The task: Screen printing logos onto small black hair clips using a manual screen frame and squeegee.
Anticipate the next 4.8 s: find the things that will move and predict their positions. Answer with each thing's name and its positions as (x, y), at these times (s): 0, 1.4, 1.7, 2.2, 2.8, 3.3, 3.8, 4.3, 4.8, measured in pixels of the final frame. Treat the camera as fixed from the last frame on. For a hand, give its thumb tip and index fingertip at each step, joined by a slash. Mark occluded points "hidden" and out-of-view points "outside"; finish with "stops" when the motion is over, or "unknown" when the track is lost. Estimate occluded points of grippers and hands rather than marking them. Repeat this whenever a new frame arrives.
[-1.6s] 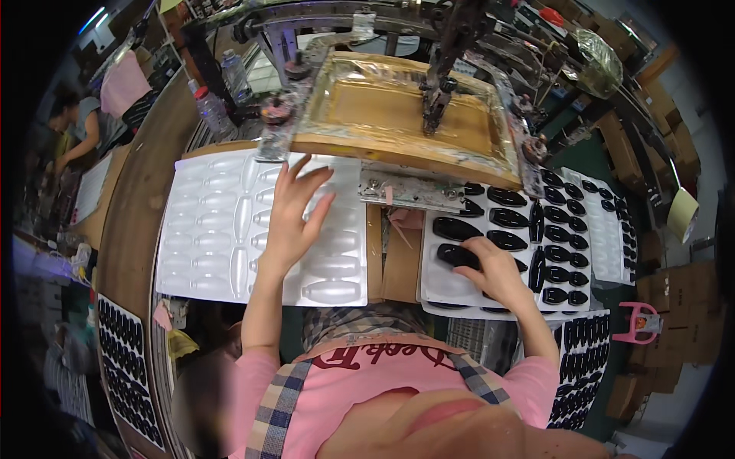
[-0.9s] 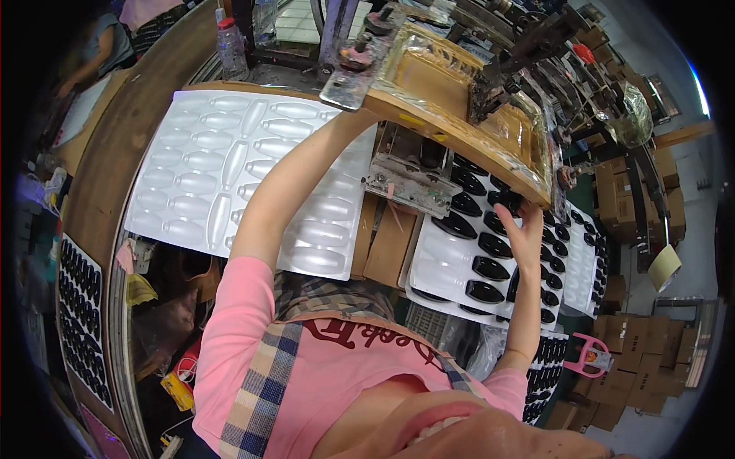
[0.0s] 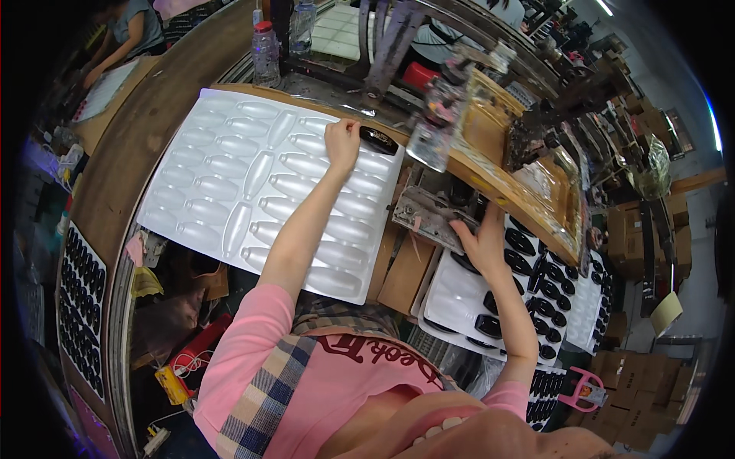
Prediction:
glossy black oval piece: hidden hidden (373, 139) (368, 159) (376, 158) stops
glossy black oval piece: (465, 260) hidden hidden hidden hidden hidden (361, 173) (366, 177) (366, 177)
glossy black oval piece: (480, 238) (480, 238) (487, 240) (500, 242) (516, 245) (477, 202) (468, 195) (459, 189) (450, 182)
glossy black oval piece: (487, 217) (487, 217) (487, 217) (487, 217) (487, 217) (492, 221) (497, 225) (502, 229) (496, 208)
left hand: (359, 124)/(355, 125) (418, 103)/(417, 96) (348, 116)/(341, 114) (349, 139)/(339, 140) (390, 126)/(386, 116) (403, 99)/(407, 96) (336, 161)/(339, 155) (349, 154)/(353, 141) (430, 125)/(433, 114)
right hand: (458, 219)/(488, 189) (468, 204)/(482, 187) (472, 204)/(481, 189) (474, 249)/(491, 232) (508, 257)/(526, 233) (457, 197)/(470, 179) (499, 222)/(503, 212) (494, 235)/(506, 222) (483, 209)/(496, 189)

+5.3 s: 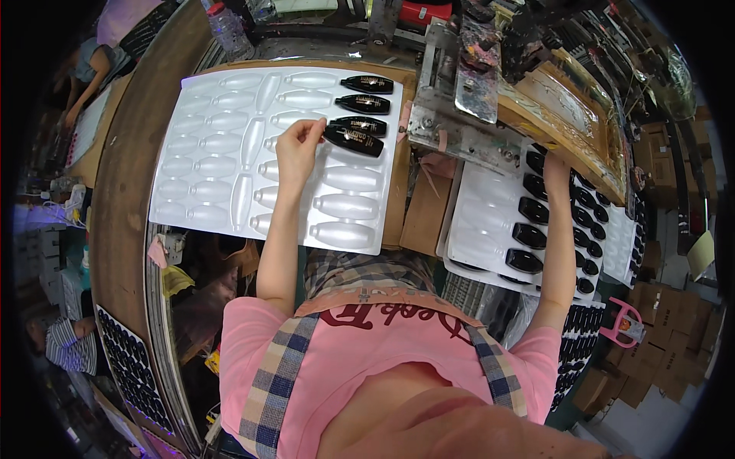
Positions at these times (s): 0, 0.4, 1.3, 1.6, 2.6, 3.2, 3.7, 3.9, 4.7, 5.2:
glossy black oval piece: hidden hidden (355, 78) (326, 157) (350, 173) stops
glossy black oval piece: hidden hidden hidden (461, 118) (461, 118) (396, 158) (343, 196) stops
glossy black oval piece: hidden hidden hidden hidden (532, 148) (488, 123) (478, 118) (473, 116) (457, 108) (373, 82)
glossy black oval piece: (524, 260) (524, 260) (524, 260) (524, 260) (524, 260) (524, 260) (524, 260) (519, 255) (546, 180) hidden
left hand: (323, 120)/(323, 125) (333, 129)/(326, 124) (329, 52)/(335, 43) (292, 142)/(296, 136) (350, 102)/(347, 95) (381, 32)/(388, 27) (311, 187)/(313, 177) (318, 196)/(319, 186) (400, 89)/(407, 79) (386, 27)/(394, 20)
right hand: (528, 139)/(532, 130) (515, 136)/(517, 121) (456, 129)/(471, 103) (530, 140)/(531, 131) (518, 149)/(526, 136) (462, 123)/(475, 106) (524, 169)/(525, 158) (523, 238)/(529, 228) (534, 190)/(553, 161) (466, 128)/(478, 110)

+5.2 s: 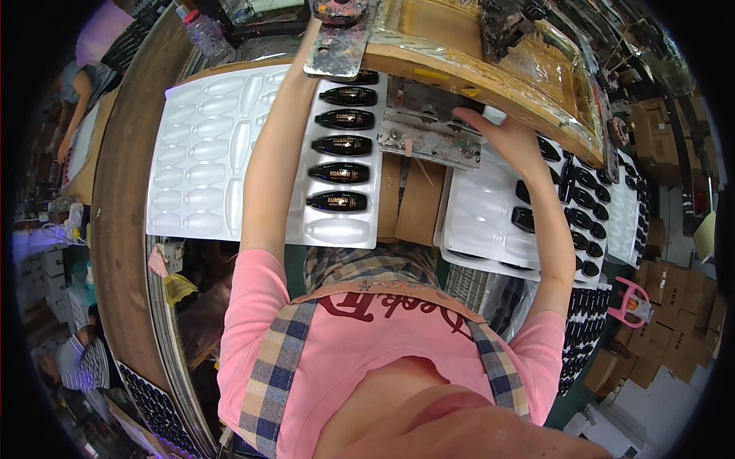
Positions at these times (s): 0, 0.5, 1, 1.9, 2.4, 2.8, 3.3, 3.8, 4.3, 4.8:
glossy black oval piece: (359, 74) (298, 66) (295, 69) (287, 78) stops
glossy black oval piece: hidden hidden hidden (298, 59) (295, 94) (269, 106) stops
glossy black oval piece: (525, 219) (525, 219) (531, 222) hidden hidden hidden (332, 60) (290, 111) (283, 120) (283, 120)
glossy black oval piece: (524, 192) (524, 192) (524, 192) (524, 192) (532, 194) (558, 168) (479, 113) (466, 106) (454, 100) (307, 85)
glossy black oval piece: (538, 172) (538, 172) (538, 172) (538, 172) (538, 172) (538, 172) (538, 172) (534, 169) (549, 146) hidden
left hand: (368, 15)/(376, 6) (269, 64)/(269, 59) (272, 71)/(270, 65) (271, 49)/(275, 48) (272, 84)/(266, 87) (381, 50)/(381, 39) (304, 38)/(310, 37) (269, 101)/(263, 114) (392, 55)/(391, 41) (277, 67)/(279, 60)
right hand: (463, 120)/(476, 99) (511, 150)/(529, 121) (530, 235)/(543, 210) (479, 130)/(491, 106) (530, 207)/(543, 179) (544, 177)/(563, 153) (458, 121)/(468, 97) (531, 179)/(545, 154) (537, 158)/(554, 135) (476, 130)/(489, 103)

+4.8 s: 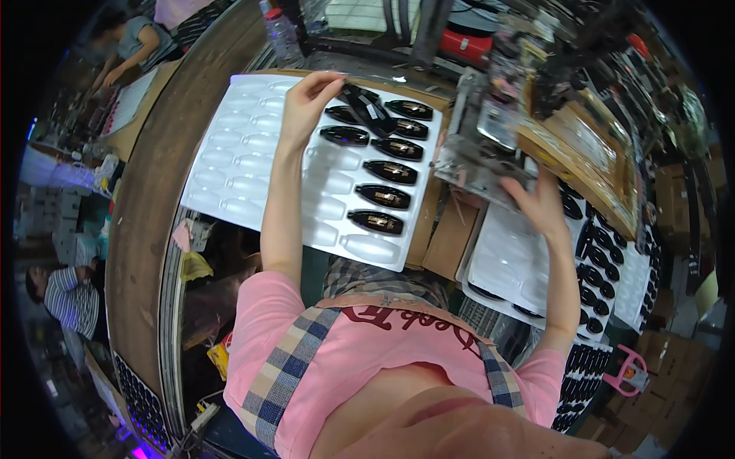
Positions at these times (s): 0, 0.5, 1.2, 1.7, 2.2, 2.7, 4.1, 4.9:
glossy black oval piece: (366, 109) (327, 150) (331, 155) stops
glossy black oval piece: hidden hidden (493, 145) (493, 145) (493, 145) (493, 145) (493, 145) (321, 161)
glossy black oval piece: (570, 205) (560, 200) (575, 207) (579, 212) (580, 218) (581, 222) (562, 185) hidden
left hand: (341, 85)/(343, 79) (301, 141)/(302, 143) (311, 135)/(301, 150) (310, 135)/(297, 143) (364, 143)/(322, 116) (362, 136)/(322, 108) (453, 71)/(453, 62) (285, 146)/(293, 149)
right hand: (509, 177)/(524, 153) (559, 207)/(574, 193) (571, 214)/(588, 205) (575, 219)/(591, 203) (574, 222)/(589, 207) (574, 225)/(589, 208) (546, 192)/(557, 178) (483, 160)/(497, 140)

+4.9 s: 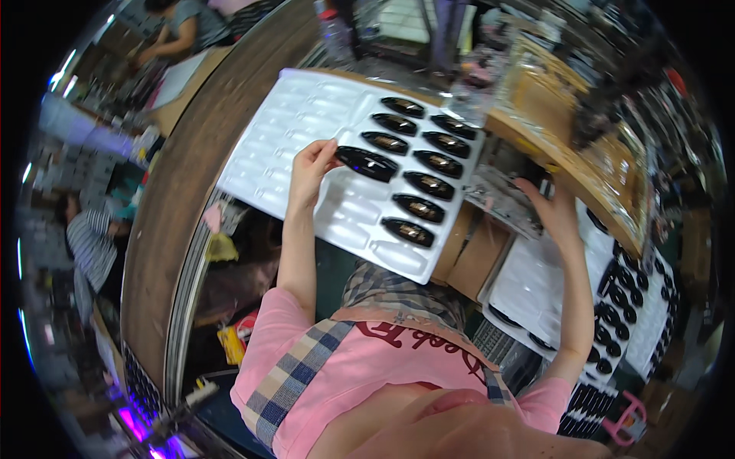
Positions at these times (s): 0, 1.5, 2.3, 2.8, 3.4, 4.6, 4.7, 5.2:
glossy black oval piece: (366, 163) (364, 184) (370, 174) stops
glossy black oval piece: hidden hidden hidden hidden hidden (429, 194) (445, 213) (459, 234)
glossy black oval piece: hidden hidden hidden hidden (606, 229) (533, 175) stops
left hand: (333, 143)/(340, 147) (339, 170)/(328, 171) (347, 241)/(347, 206) (385, 220)/(389, 199) (495, 130)/(496, 122) (392, 164)/(399, 151) (406, 184)/(415, 171) (413, 212)/(420, 194)
right hand: (522, 185)/(538, 168) (531, 183)/(550, 165) (575, 210)/(589, 196) (593, 227)/(599, 213) (596, 238)/(611, 222) (517, 242)/(549, 208) (489, 268)/(517, 230) (484, 275)/(504, 246)

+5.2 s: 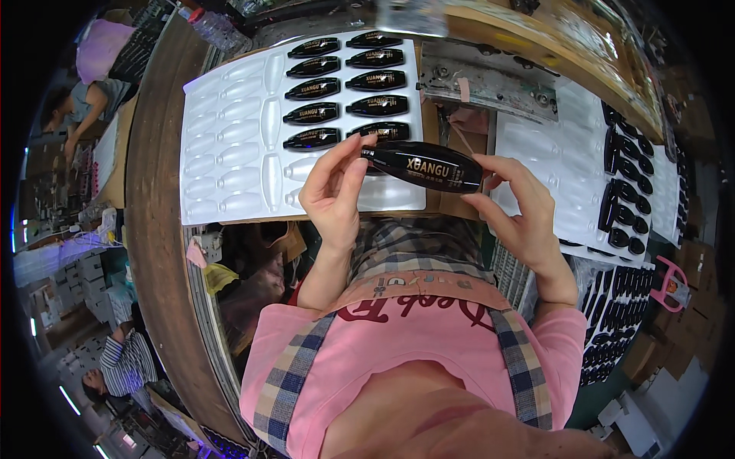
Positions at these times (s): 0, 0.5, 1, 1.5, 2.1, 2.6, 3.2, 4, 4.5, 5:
glossy black oval piece: (423, 166) (423, 174) (365, 177) (376, 192) (381, 194) stops
glossy black oval piece: (483, 64) (483, 64) (483, 64) (483, 64) (483, 64) (483, 64) (483, 64) (330, 114) (309, 175) (315, 167)
left hand: (361, 163)/(358, 141) (362, 177)/(359, 160) (322, 186)/(318, 174) (340, 199)/(339, 190) (348, 203)/(348, 194) (334, 200)/(331, 189) (425, 29)/(426, 8) (284, 104)/(292, 105) (277, 166)/(281, 183) (281, 157)/(275, 171)
right hand: (473, 199)/(482, 159) (468, 201)/(475, 162) (449, 259)/(441, 233) (381, 345)/(396, 330) (509, 192)/(532, 196) (578, 83)/(586, 69) (594, 86)/(600, 76) (482, 83)/(493, 56) (574, 131)/(591, 97) (635, 150)/(640, 140)

